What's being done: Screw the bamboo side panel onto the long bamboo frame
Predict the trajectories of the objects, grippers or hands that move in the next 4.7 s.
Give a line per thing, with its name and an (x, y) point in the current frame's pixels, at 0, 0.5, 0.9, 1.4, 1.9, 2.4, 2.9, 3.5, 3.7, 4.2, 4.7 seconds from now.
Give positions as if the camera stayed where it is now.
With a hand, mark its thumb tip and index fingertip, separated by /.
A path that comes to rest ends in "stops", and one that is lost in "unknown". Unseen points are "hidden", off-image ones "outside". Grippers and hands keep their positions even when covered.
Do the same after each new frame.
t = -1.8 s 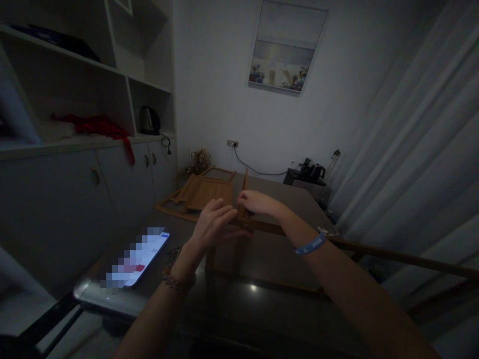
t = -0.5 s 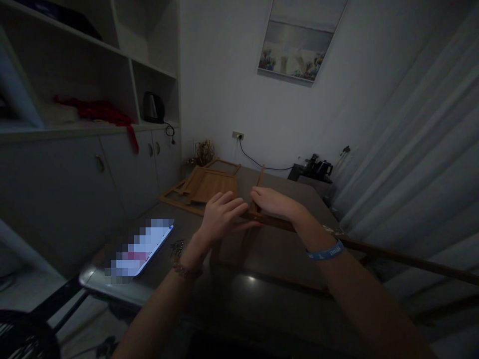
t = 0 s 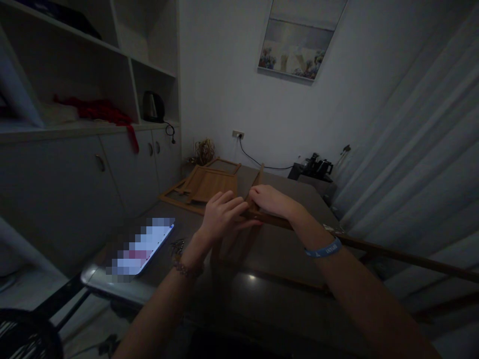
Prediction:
long bamboo frame: (329, 235) (330, 237) (329, 236) (326, 236) (328, 235) (331, 236) (330, 236) (324, 237) (323, 237) (317, 233) (315, 230)
left hand: (257, 221)/(243, 212) (257, 221)/(243, 212) (257, 221)/(243, 213) (257, 221)/(242, 214) (258, 221)/(244, 213) (259, 210)/(258, 210) (258, 210)/(252, 217) (258, 212)/(255, 215) (253, 214)/(255, 211) (182, 231)/(185, 224) (187, 237)/(181, 231)
right hand: (252, 193)/(251, 203) (251, 193)/(251, 203) (251, 194)/(250, 203) (251, 194)/(251, 204) (251, 197)/(251, 204) (252, 203)/(251, 206) (251, 192)/(248, 197) (255, 204)/(245, 201) (255, 202)/(245, 201) (257, 198)/(243, 199) (256, 196)/(245, 198)

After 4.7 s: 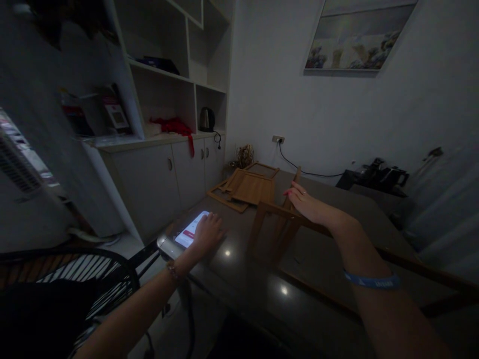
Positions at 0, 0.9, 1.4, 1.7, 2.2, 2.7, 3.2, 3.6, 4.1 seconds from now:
long bamboo frame: (370, 248) (373, 252) (375, 252) (374, 251) (377, 253) stops

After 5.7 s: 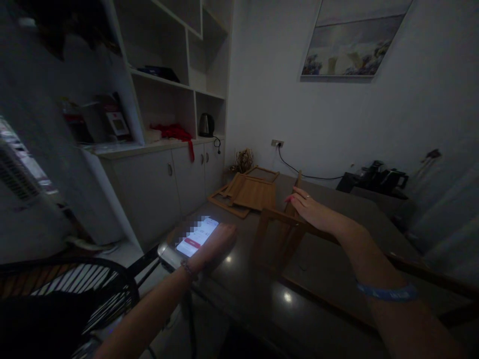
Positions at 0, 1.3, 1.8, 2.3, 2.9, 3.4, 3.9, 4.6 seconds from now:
long bamboo frame: (376, 254) hidden hidden (341, 242) (362, 250) (388, 261) (417, 272) (382, 259)
left hand: (237, 243)/(238, 234) (230, 241)/(231, 243) (246, 249)/(244, 257) (311, 326)/(302, 319) (340, 290)/(342, 278) unknown

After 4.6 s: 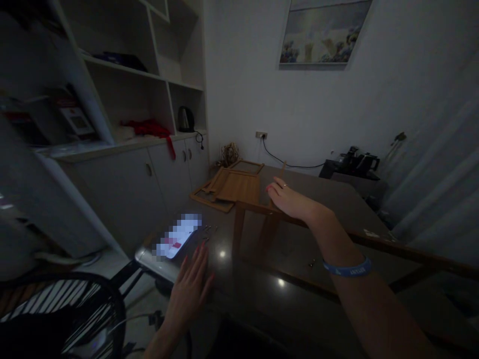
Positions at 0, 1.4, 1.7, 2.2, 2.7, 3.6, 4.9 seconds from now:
long bamboo frame: (352, 237) (355, 239) (362, 241) (372, 244) (383, 249) (389, 257) (383, 253)
left hand: (210, 273)/(208, 249) (224, 235)/(222, 220) (223, 202)/(236, 194) (286, 195)/(275, 191) (293, 230)/(288, 201) (297, 242)/(294, 219) (292, 243)/(288, 219)
right hand: (278, 195)/(266, 193) (278, 194)/(265, 193) (276, 195)/(266, 194) (272, 195)/(268, 188) (282, 206)/(279, 211) (276, 211)/(274, 211) (275, 203)/(271, 207)

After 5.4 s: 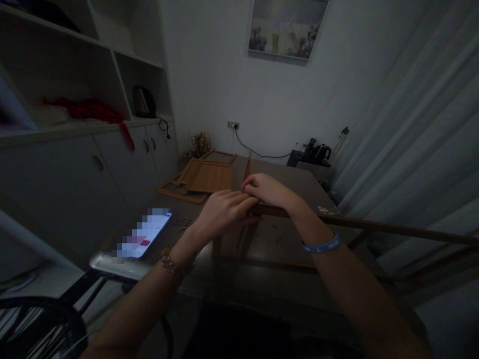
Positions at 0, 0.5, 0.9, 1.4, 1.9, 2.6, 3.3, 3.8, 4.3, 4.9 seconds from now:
left hand: (260, 220)/(255, 205) (261, 220)/(252, 207) (253, 216)/(253, 206) (251, 216)/(256, 202) (250, 215)/(258, 202) (250, 217)/(257, 200) (249, 216)/(257, 201) (259, 220)/(256, 210) (255, 217)/(261, 211) (253, 217)/(267, 200)
right hand: (247, 189)/(243, 193) (246, 189)/(242, 194) (245, 188)/(241, 194) (244, 188)/(240, 192) (245, 188)/(239, 182) (248, 183)/(246, 183) (242, 185)/(239, 183) (246, 192)/(236, 181) (242, 184)/(238, 178) (253, 183)/(249, 183)

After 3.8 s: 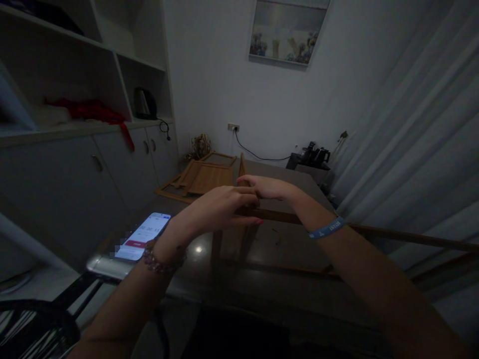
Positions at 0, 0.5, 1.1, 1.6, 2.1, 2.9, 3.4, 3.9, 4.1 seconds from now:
bamboo side panel: (242, 198) (246, 197) (250, 194) (249, 189) stops
small metal screw: (275, 230) (275, 230) (275, 230) (275, 230) hidden hidden hidden hidden (249, 169)
left hand: (261, 224)/(257, 213) (257, 221)/(262, 214) (254, 221)/(268, 203) stops
right hand: (247, 195)/(237, 184) (243, 187)/(238, 181) (255, 186)/(250, 186) (288, 245)/(277, 241) (280, 231)/(276, 226) (277, 227)/(271, 219) (292, 245)/(285, 240) (254, 168)/(254, 178) (252, 165)/(251, 173)

